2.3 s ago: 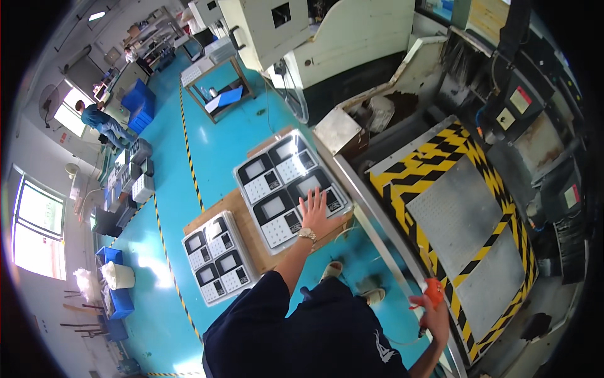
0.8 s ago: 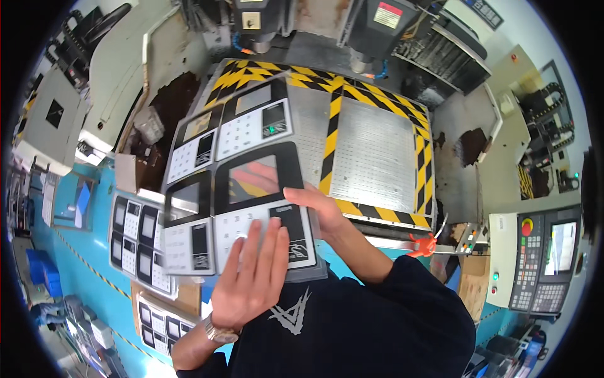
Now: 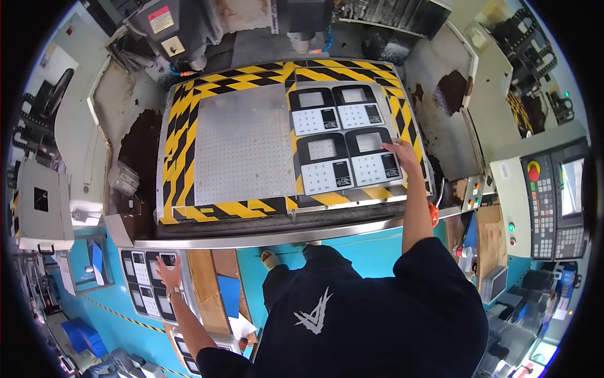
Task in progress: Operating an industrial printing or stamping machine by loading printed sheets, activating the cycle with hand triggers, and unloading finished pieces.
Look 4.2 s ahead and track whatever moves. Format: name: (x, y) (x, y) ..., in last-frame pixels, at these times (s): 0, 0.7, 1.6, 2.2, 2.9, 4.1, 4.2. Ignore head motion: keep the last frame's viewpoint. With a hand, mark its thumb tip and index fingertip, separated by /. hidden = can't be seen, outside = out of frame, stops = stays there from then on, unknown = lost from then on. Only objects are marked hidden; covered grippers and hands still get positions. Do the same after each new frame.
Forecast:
printed four-keypad sheet: (343, 132) (359, 123) (355, 128) stops
printed four-keypad sheet: (154, 285) (153, 287) (150, 286) (152, 286) (82, 283) (203, 130) (202, 133)
left hand: (177, 257)/(158, 256) (184, 253)/(166, 254) (175, 254)/(170, 251) (131, 292)/(130, 291) (79, 332)/(73, 323) (196, 165)/(198, 158) (197, 169)/(196, 160)
right hand: (385, 145)/(384, 145) (395, 146)/(403, 139) (391, 149)/(401, 142) (389, 153)/(401, 145) (317, 146)/(314, 138) (283, 148)/(297, 135) (286, 155)/(298, 138)

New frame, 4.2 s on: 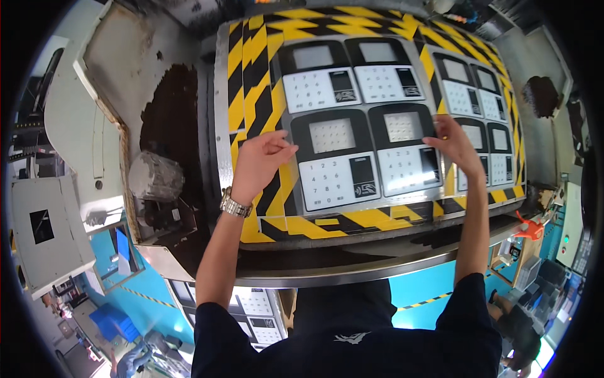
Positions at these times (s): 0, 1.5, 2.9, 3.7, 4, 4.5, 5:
printed four-keypad sheet: (364, 106) (367, 129) (368, 130) (367, 122) (370, 124) (371, 110) (372, 113)
left hand: (293, 153)/(286, 136) (302, 192)/(299, 140) (298, 192)/(295, 143) (302, 198)/(299, 166) (308, 203)/(298, 165) (302, 204)/(301, 165) (305, 206)/(303, 154)
right hand: (425, 141)/(434, 120) (434, 149)/(453, 124) (436, 145)/(455, 121) (434, 145)/(452, 123) (433, 146)/(450, 123) (432, 158)/(435, 113) (431, 164)/(433, 118)

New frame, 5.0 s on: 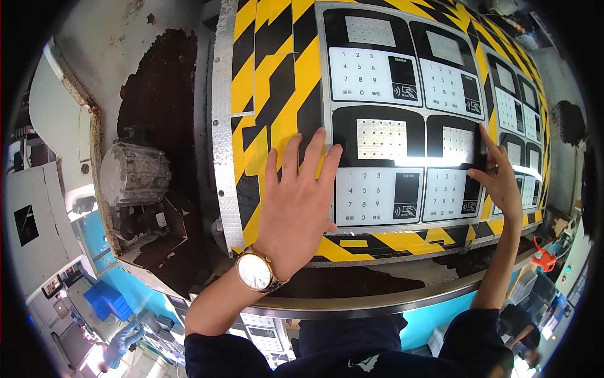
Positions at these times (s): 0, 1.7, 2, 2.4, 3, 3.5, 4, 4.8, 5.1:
printed four-keypad sheet: (423, 111) (423, 101) (424, 101) (424, 102) (419, 113) (417, 109) (409, 105) (405, 112) (405, 112)
left hand: (328, 218)/(334, 155) (327, 230)/(335, 173) (327, 231)/(335, 172) (325, 218)/(334, 172) (326, 232)/(332, 158) (297, 223)/(322, 150) (283, 224)/(314, 148) (350, 193)/(366, 164) (485, 195)/(490, 174)
right hand: (470, 179)/(481, 128) (340, 36)/(333, 17) (340, 35)/(333, 17) (340, 33)/(334, 17) (332, 33)/(331, 5) (473, 205)/(478, 149) (467, 194)/(475, 150) (477, 201)/(482, 174) (533, 164)/(536, 153)

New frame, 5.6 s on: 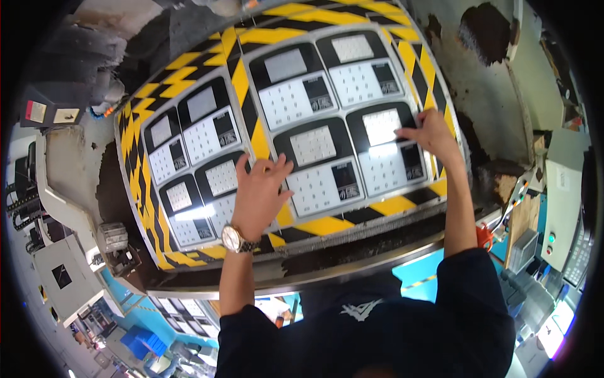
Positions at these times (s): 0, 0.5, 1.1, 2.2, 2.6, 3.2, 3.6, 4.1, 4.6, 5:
printed four-keypad sheet: (341, 112) (344, 105) (348, 119) (354, 131) (356, 131) (334, 156) (353, 134) (351, 129) (346, 108) (347, 105)
left hand: (288, 193)/(290, 165) (287, 209)/(287, 158) (287, 201)/(281, 158) (290, 202)/(283, 161) (287, 203)/(281, 163) (287, 204)/(281, 165) stops
right hand: (400, 136)/(423, 120) (406, 129)/(423, 104) (413, 127)/(432, 97) (428, 120)/(442, 93) (429, 121)/(444, 92) unknown

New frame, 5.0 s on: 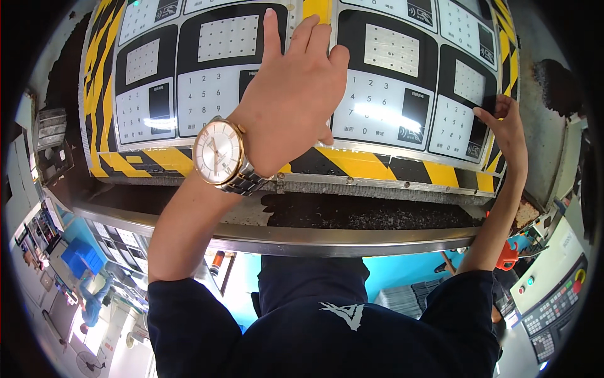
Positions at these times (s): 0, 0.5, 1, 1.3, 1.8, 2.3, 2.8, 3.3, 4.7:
left hand: (314, 120)/(337, 60) (316, 126)/(337, 66) (319, 135)/(342, 64) (320, 136)/(340, 50) (321, 142)/(338, 56) (324, 130)/(336, 69) (325, 113)/(333, 74) (324, 113)/(330, 76) (321, 131)/(336, 54)
right hand: (476, 108)/(495, 98) (474, 115)/(498, 87) (472, 122)/(494, 80) (474, 125)/(496, 82) (394, 12)/outside outside outside outside outside

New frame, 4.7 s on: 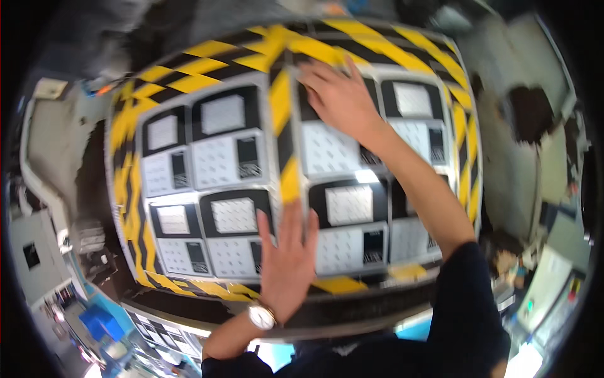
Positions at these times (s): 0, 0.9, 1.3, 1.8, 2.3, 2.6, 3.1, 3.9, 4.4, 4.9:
printed four-keypad sheet: (387, 174) (397, 177) (427, 193) (393, 175) (391, 174) (395, 175) (388, 172) stops
left hand: (310, 266)/(310, 215) (285, 270)/(297, 206) (280, 268)/(297, 206) (283, 266)/(290, 202) (282, 263)/(289, 201) (286, 260)/(290, 201) (291, 197)/(282, 196) (169, 239)/(158, 229) (151, 234)/(162, 234) (156, 247)/(159, 234)
right hand: (315, 94)/(301, 75) (447, 227)/(445, 188) (443, 221)/(441, 188) (523, 343)/(517, 336) (516, 274)/(512, 270) (501, 274)/(513, 273) (493, 269)/(511, 274) (413, 295)/(426, 295) (349, 303)/(354, 293) (352, 303)/(353, 299)

